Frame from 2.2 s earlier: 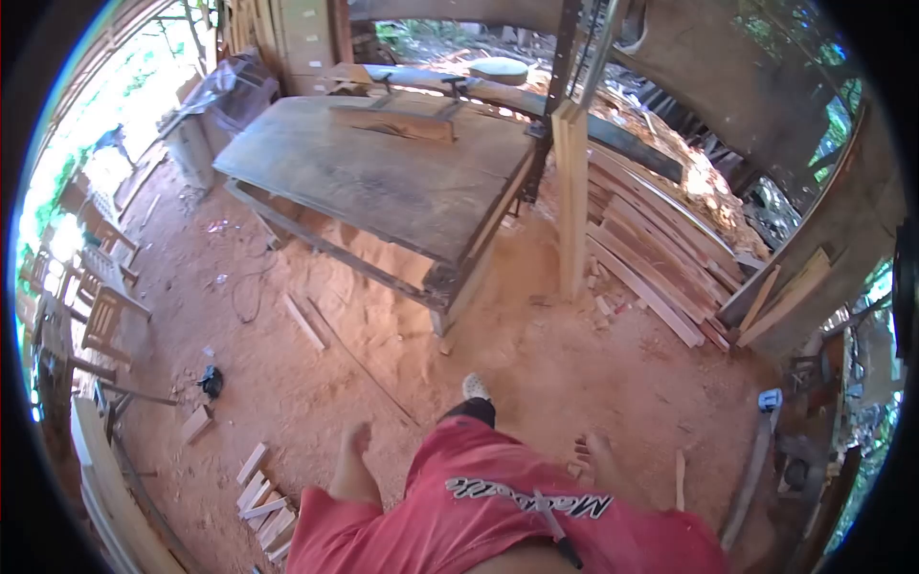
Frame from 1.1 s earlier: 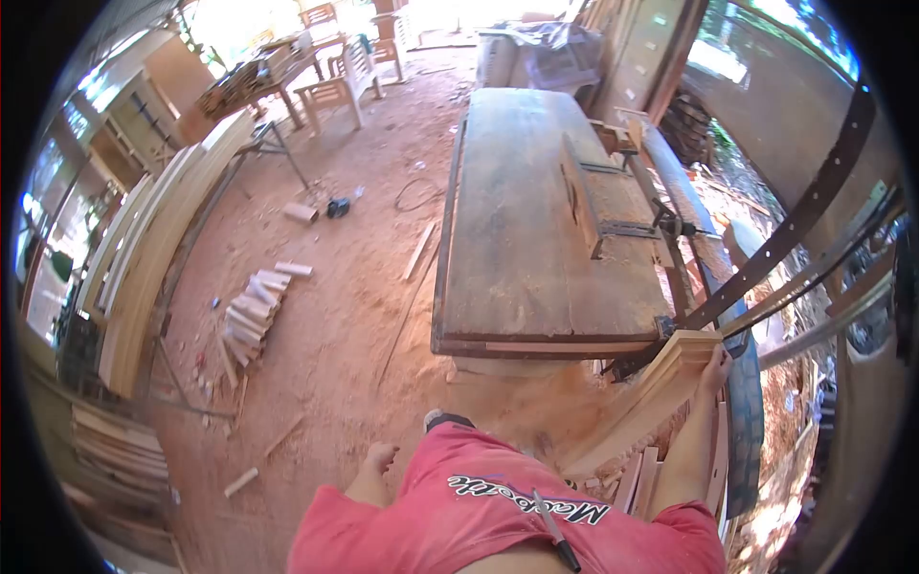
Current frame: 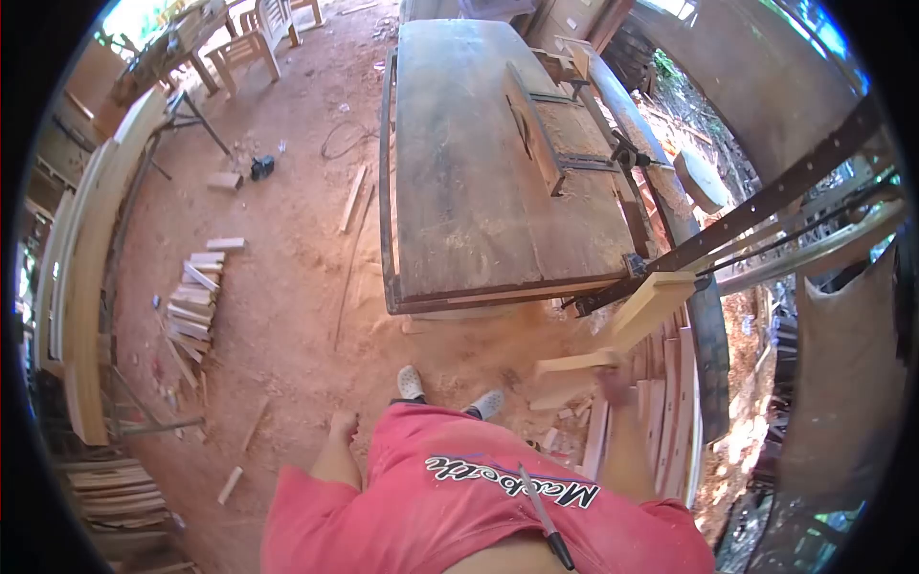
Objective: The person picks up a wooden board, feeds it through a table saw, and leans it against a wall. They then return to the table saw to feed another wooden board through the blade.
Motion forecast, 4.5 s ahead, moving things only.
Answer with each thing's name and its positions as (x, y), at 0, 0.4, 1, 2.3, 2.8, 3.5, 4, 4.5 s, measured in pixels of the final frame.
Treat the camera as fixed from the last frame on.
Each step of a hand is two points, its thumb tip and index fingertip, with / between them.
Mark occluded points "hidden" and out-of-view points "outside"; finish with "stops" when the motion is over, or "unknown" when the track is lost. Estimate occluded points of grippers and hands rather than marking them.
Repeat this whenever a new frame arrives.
long pale wooden board: (572, 379) (634, 371) (721, 318) (584, 60) (588, 66) (572, 71) (558, 75) (548, 75)
left hand: (360, 411)/(361, 418) (474, 376)/(475, 345) (691, 278)/(645, 246) (583, 140)/(564, 123) (582, 142)/(567, 118) (574, 126)/(559, 106) (566, 113)/(553, 100) (560, 102)/(547, 91)
right hand: (594, 358)/(597, 351) (766, 380)/(762, 359) (815, 369)/(870, 335) (588, 51)/(594, 45) (595, 63)/(600, 51) (582, 47)/(587, 36) (577, 38)/(581, 21) (570, 31)/(571, 17)

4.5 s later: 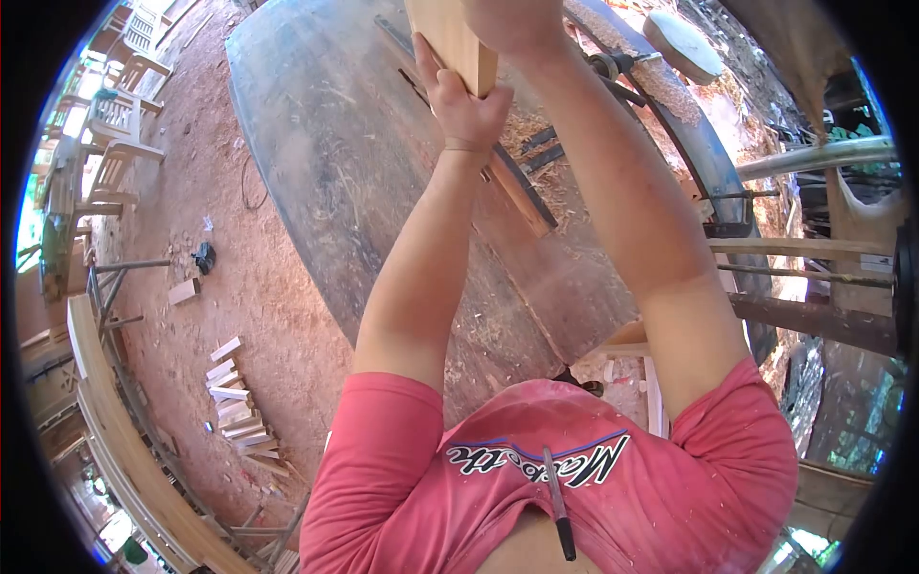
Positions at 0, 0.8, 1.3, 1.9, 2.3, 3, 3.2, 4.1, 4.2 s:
long pale wooden board: (449, 29) outside outside outside (153, 74) (221, 551) (313, 504) (694, 101) (675, 75)
left hand: (497, 82)/(462, 67) (452, 38)/(423, 31) (417, 11)/(394, 6) (358, 23)/(334, 5) (390, 249)/(339, 232) (195, 561)/outside (252, 523)/(229, 548) (488, 73)/(524, 112) (499, 78)/(522, 116)
right hand: outside outside outside outside (209, 152)/(186, 106) (368, 481)/(330, 451) (389, 500)/(336, 480) (796, 342)/(842, 144) (795, 313)/(827, 126)

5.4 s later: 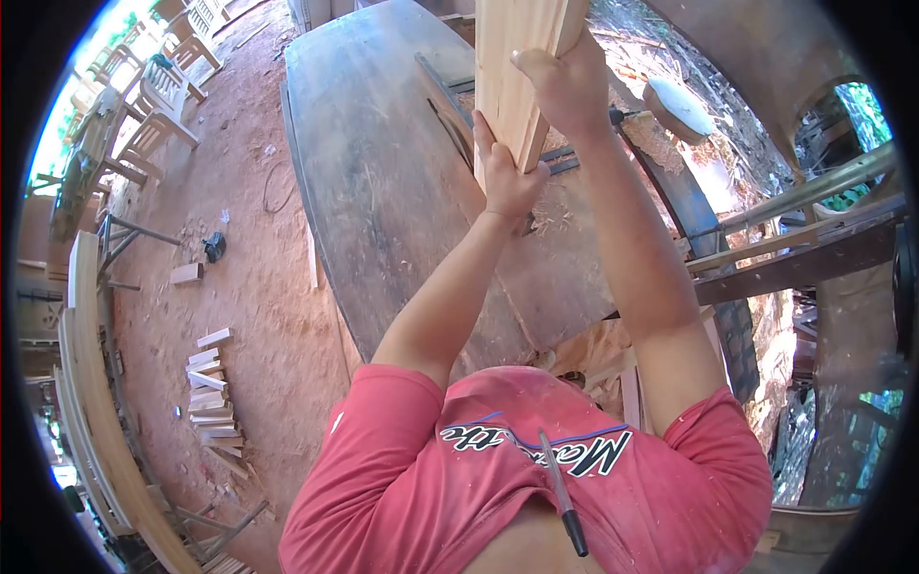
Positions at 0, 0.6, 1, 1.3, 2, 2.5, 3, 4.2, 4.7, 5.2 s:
long pale wooden board: (513, 65) (500, 67) (493, 73) (486, 67) (471, 53) (450, 22) (430, 5) (276, 12) (284, 238) (267, 493)
left hand: (542, 165)/(508, 133) (534, 155)/(496, 118) (526, 143)/(492, 112) (519, 133)/(486, 105) (498, 108)/(474, 95) (480, 89)/(458, 75) (462, 67)/(443, 57) (329, 244)/(290, 212) (333, 463)/(315, 446) (319, 571)/(294, 554)
right hand: (522, 53)/(530, 25) (528, 43)/(518, 5) (523, 31)/outside (512, 24)/outside (486, 2)/outside outside outside (262, 171)/(270, 126) (294, 461)/(285, 435) (284, 557)/(276, 541)

